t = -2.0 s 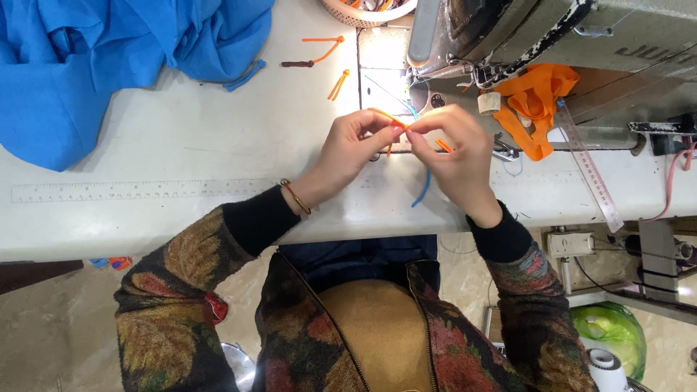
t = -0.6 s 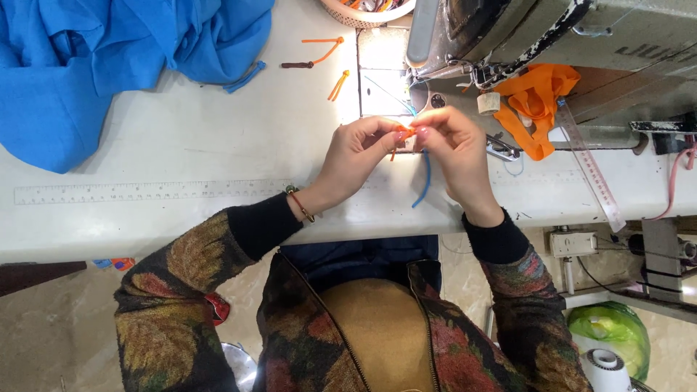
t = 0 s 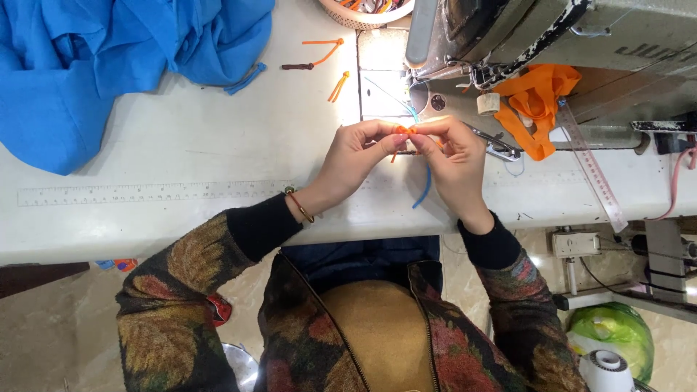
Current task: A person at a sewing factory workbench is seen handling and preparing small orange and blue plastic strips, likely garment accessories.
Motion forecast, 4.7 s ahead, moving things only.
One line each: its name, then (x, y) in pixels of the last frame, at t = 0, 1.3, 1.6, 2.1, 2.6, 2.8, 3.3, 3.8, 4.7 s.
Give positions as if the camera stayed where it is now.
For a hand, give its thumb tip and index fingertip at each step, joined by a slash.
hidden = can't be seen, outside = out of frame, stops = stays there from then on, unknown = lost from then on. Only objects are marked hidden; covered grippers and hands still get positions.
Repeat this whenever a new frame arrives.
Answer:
thin orange fabric cord: (405, 131) (405, 131) (406, 131) (401, 142) (401, 148) (407, 156) (401, 150) (406, 146) (413, 148)
left hand: (403, 136)/(409, 135) (401, 135)/(407, 131) (401, 134)/(406, 131) (397, 146)/(404, 140) (394, 153)/(400, 145) (398, 158)/(405, 151) (398, 158)/(400, 149) (400, 158)/(409, 150) (402, 150)/(405, 136)
right hand: (407, 135)/(412, 130) (413, 129)/(415, 130) (416, 128)/(414, 118) (410, 142)/(404, 135) (410, 147)/(410, 149) (407, 149)/(401, 151) (400, 167)/(404, 158) (408, 155)/(399, 152) (415, 147)/(413, 146)

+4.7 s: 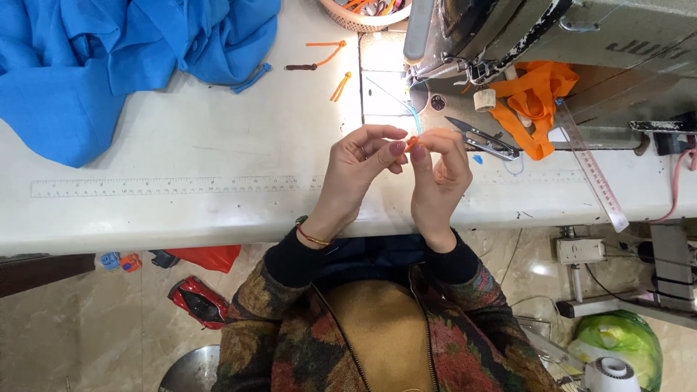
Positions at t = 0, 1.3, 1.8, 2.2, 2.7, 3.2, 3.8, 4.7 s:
right hand: (414, 141)/(412, 141) (398, 148)/(406, 149) (409, 140)/(413, 135) (405, 137)/(405, 132) (414, 136)/(410, 138) (419, 137)/(412, 139) (422, 140)/(415, 142) (404, 144)/(405, 146)

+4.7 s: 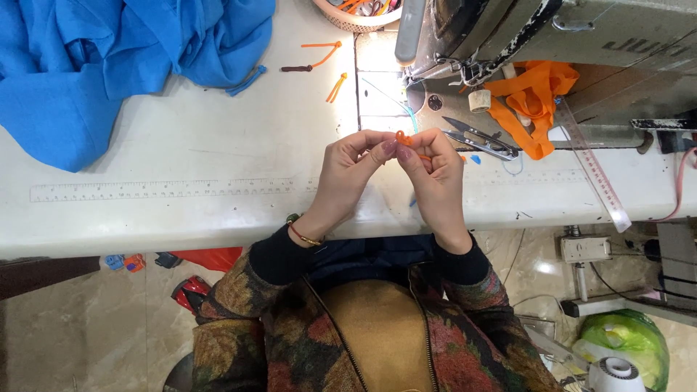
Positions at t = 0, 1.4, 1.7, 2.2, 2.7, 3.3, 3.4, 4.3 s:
thin orange fabric cord: (403, 139) (401, 146) (395, 143) (388, 141) (390, 144) (388, 146) (389, 148) (396, 156)
left hand: (394, 142)/(402, 136) (398, 150)/(401, 144) (391, 143)/(397, 138) (382, 139)/(385, 131) (384, 145)/(386, 138) (385, 152)/(387, 145) (387, 153)/(387, 146) (390, 161)/(392, 155)
right hand: (400, 144)/(401, 146) (409, 138)/(426, 142) (413, 144)/(423, 122) (398, 152)/(402, 142) (400, 146)/(408, 144) (394, 148)/(404, 143) (392, 149)/(407, 126) (400, 155)/(395, 144)

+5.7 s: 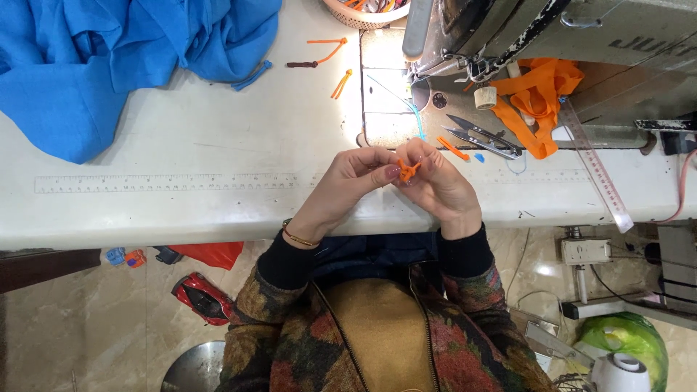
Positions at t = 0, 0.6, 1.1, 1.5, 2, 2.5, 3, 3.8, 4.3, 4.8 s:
thin orange fabric cord: (406, 171) (406, 151) (400, 149) (400, 146) (397, 143) (394, 142) (401, 149) (402, 149) (400, 148) (394, 147)
left hand: (402, 167)/(410, 166) (400, 158)/(402, 153) (394, 151)/(396, 148) (391, 149)/(395, 148) (391, 149)/(391, 145) (390, 148)/(391, 146) (393, 152)/(397, 148) (394, 153)/(401, 151) (392, 150)/(395, 147) (386, 146)/(392, 141)
right hand: (421, 157)/(419, 163) (445, 143)/(410, 121) (412, 143)/(413, 141) (410, 135)/(412, 129) (392, 146)/(394, 148) (396, 142)/(399, 141) (415, 141)/(406, 144) (414, 140)/(408, 140) (416, 148)/(406, 145) (409, 148)/(401, 144)

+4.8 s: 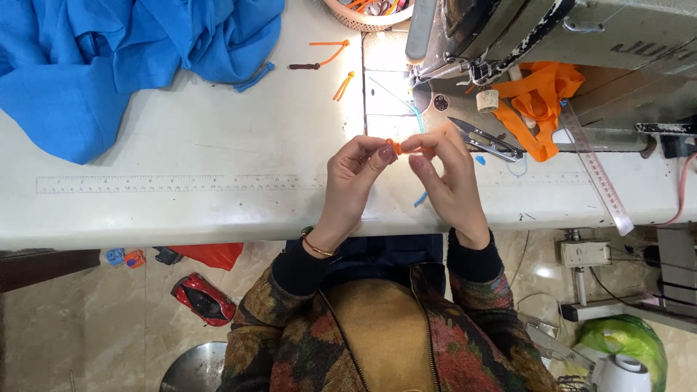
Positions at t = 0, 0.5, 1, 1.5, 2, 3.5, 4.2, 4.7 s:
thin orange fabric cord: (396, 148) (404, 146) (402, 148) (403, 148) (411, 149) stops
left hand: (388, 147)/(395, 142) (393, 148)/(405, 144) (398, 151)/(401, 146) (400, 151)/(402, 148) (394, 149)/(394, 146) (398, 148)/(411, 157) (405, 149)/(421, 153) (408, 150)/(409, 148)

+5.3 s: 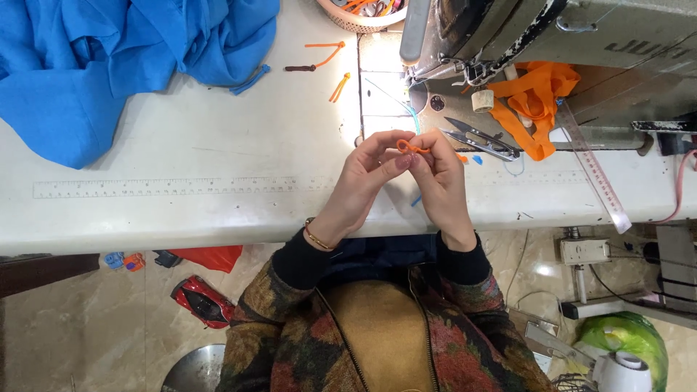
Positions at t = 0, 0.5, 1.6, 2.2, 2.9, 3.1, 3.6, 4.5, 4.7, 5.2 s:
left hand: (407, 155)/(412, 133) (394, 143)/(401, 141) (384, 138)/(391, 122) (412, 161)/(410, 153) (406, 161)/(407, 160) (408, 163)/(409, 163) (411, 173)/(411, 173) (404, 158)/(402, 132) (399, 155)/(399, 133) (408, 159)/(404, 145)
right hand: (414, 152)/(409, 150) (409, 151)/(396, 153) (406, 147)/(407, 143) (421, 136)/(406, 145) (414, 141)/(409, 146) (415, 139)/(408, 145) (428, 133)/(419, 138) (402, 144)/(402, 141) (400, 146)/(398, 142) (396, 149)/(403, 148)

